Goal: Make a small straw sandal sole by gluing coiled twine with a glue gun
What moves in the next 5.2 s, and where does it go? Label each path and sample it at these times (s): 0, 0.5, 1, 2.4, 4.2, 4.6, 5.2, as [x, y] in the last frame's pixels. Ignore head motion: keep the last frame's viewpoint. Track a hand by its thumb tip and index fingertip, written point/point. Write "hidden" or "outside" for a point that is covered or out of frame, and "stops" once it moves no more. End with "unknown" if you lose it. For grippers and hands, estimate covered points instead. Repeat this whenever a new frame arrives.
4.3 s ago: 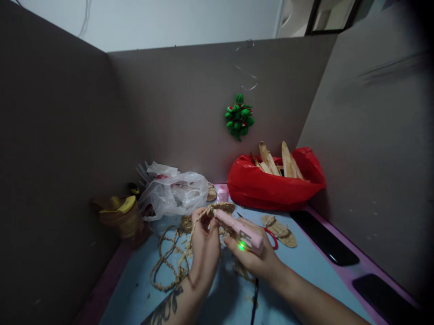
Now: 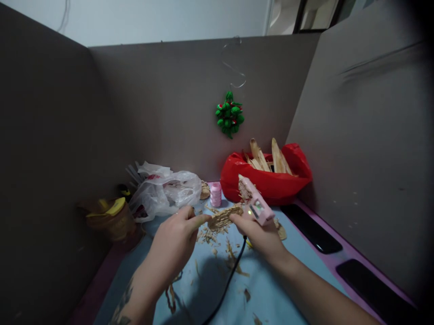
pink glue gun: hidden [258, 203] [260, 202] [268, 199] hidden [252, 211] [248, 217]
coiled straw sandal sole: [224, 218] [226, 216] [227, 214] [233, 206] [228, 206] [225, 208] [220, 211]
long braided straw twine: [171, 291] [171, 288] [172, 289] [159, 256] [164, 255] [161, 256] [165, 256]
left hand: [193, 224]/[210, 219] [197, 223]/[209, 220] [201, 223]/[210, 220] [211, 220]/[216, 214] [214, 216]/[214, 204] [213, 212]/[212, 203] [215, 213]/[208, 207]

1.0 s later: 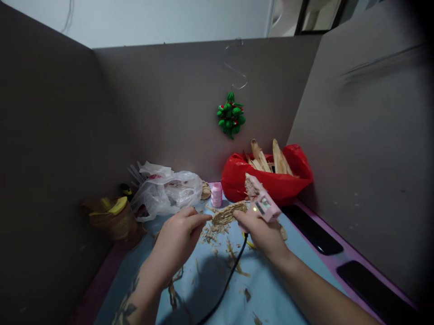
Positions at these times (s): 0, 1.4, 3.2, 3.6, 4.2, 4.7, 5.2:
pink glue gun: [261, 202] [269, 199] hidden [253, 211] [249, 217] [256, 207] [262, 205]
coiled straw sandal sole: [229, 214] [234, 205] [229, 206] [226, 207] [221, 210] [217, 217] [225, 233]
long braided straw twine: [174, 287] [161, 254] [166, 253] [163, 255] [166, 255] [160, 250] [163, 243]
left hand: [202, 222]/[212, 220] [213, 219]/[217, 213] [216, 216]/[215, 203] [214, 212]/[213, 203] [216, 212]/[210, 207] [212, 208]/[211, 210] [221, 220]/[221, 224]
right hand: [238, 210]/[247, 215] [241, 203]/[248, 202] unknown

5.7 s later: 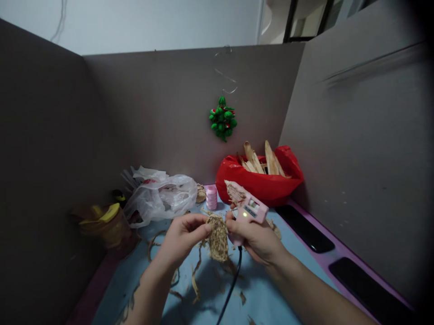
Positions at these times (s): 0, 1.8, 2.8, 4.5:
pink glue gun: [248, 206] [242, 210] hidden [239, 208]
coiled straw sandal sole: [218, 238] [214, 245] [215, 252] [213, 229]
long braided straw twine: [156, 248] [171, 283] [173, 286] [169, 279]
left hand: [213, 226]/[214, 227] [214, 232]/[212, 236] [215, 240]/[212, 241] [210, 218]/[209, 220]
right hand: [226, 220]/[231, 218] [225, 223]/[220, 202] unknown

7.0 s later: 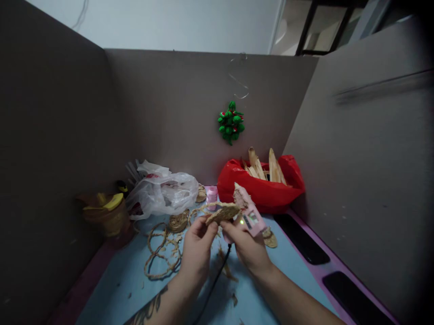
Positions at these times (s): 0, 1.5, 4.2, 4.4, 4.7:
pink glue gun: [249, 215] hidden [246, 213] [234, 223] [244, 214]
coiled straw sandal sole: [223, 214] [205, 209] [223, 216] [212, 224] [173, 217]
long braided straw twine: [163, 251] [155, 238] [148, 255] stops
left hand: [217, 222]/[217, 217] [196, 203]/[192, 199] [207, 264]/[206, 249] [210, 237]/[210, 230] [178, 224]/[180, 223]

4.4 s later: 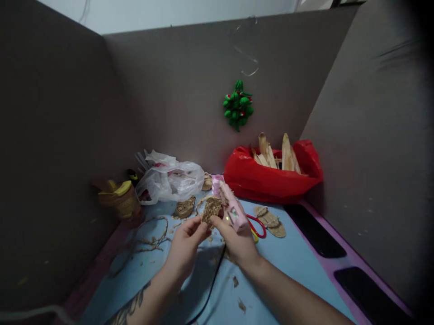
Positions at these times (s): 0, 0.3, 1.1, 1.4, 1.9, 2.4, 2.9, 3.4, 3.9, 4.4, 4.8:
pink glue gun: [234, 211] [244, 202] outside [185, 282] [201, 243] [224, 246] [247, 249] [235, 259] stops
coiled straw sandal sole: [212, 211] [175, 204] [153, 192] [157, 193] [155, 189] [202, 237] [199, 231] [195, 235] [196, 237] stops
left hand: [208, 223]/[210, 217] [179, 210]/[182, 209] [153, 202]/[154, 201] [158, 199]/[157, 200] [157, 196]/[155, 196] [193, 230]/[192, 235] [193, 236]/[191, 237] [187, 241]/[186, 241] [189, 247]/[188, 245] stops
right hand: [214, 217]/[219, 204] [240, 200]/[227, 200] outside [182, 282]/[165, 302] [189, 257]/[175, 263] unknown

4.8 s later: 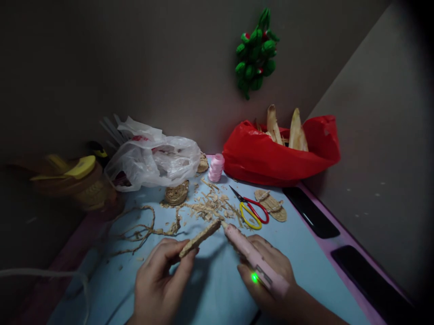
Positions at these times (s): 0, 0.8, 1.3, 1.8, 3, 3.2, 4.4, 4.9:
pink glue gun: [257, 261] [257, 267] [255, 271] [253, 277] [244, 291] [242, 293] [262, 231] [256, 237]
coiled straw sandal sole: [201, 238] [201, 239] [202, 239] [203, 240] [206, 240] [206, 240] [217, 239] [218, 257]
left hand: [193, 255]/[193, 250] [192, 256]/[194, 251] [191, 256]/[195, 252] [192, 257]/[194, 253] [192, 256]/[197, 252] [192, 256]/[197, 251] [211, 256]/[201, 256] [192, 250]/[195, 244]
right hand: [244, 263]/[231, 232] [243, 267]/[230, 235] [240, 272]/[225, 240] [238, 273]/[221, 241] [233, 281]/[210, 258] [229, 284]/[210, 266] [235, 240]/[235, 226] [230, 246]/[232, 232]

